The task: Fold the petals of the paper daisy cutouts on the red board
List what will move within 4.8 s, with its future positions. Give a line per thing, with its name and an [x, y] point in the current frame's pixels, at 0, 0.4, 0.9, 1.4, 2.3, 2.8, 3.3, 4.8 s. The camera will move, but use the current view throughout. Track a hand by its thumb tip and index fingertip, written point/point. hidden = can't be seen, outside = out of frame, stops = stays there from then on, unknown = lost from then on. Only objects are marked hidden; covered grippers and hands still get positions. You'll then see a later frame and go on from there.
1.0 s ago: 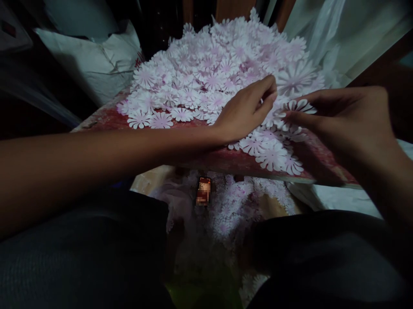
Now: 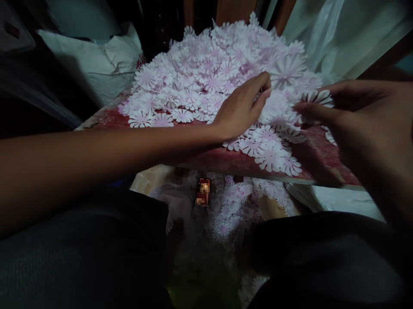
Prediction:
white and pink paper daisy: [314, 103] [321, 96] [309, 106] [301, 103] [296, 103] [289, 100] [289, 109] hidden
left hand: [270, 91]/[267, 100] [261, 94]/[255, 99] [268, 86]/[283, 67] [299, 97]/[287, 107] [295, 102]/[276, 110] [298, 103]/[272, 113] [295, 111]/[267, 118] unknown
right hand: [291, 107]/[305, 101] [314, 94]/[304, 110] [286, 110]/[296, 108] [286, 110]/[294, 107] [289, 107]/[296, 107] [296, 105]/[298, 106] [298, 106]/[294, 110] [412, 58]/[358, 117]

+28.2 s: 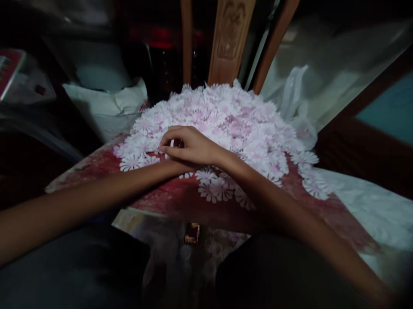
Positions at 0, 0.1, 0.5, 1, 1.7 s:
right hand: [165, 146]/[163, 151] [180, 118]/[178, 122] [234, 136]/[234, 131] [228, 143]/[222, 141] [222, 146]/[218, 139]

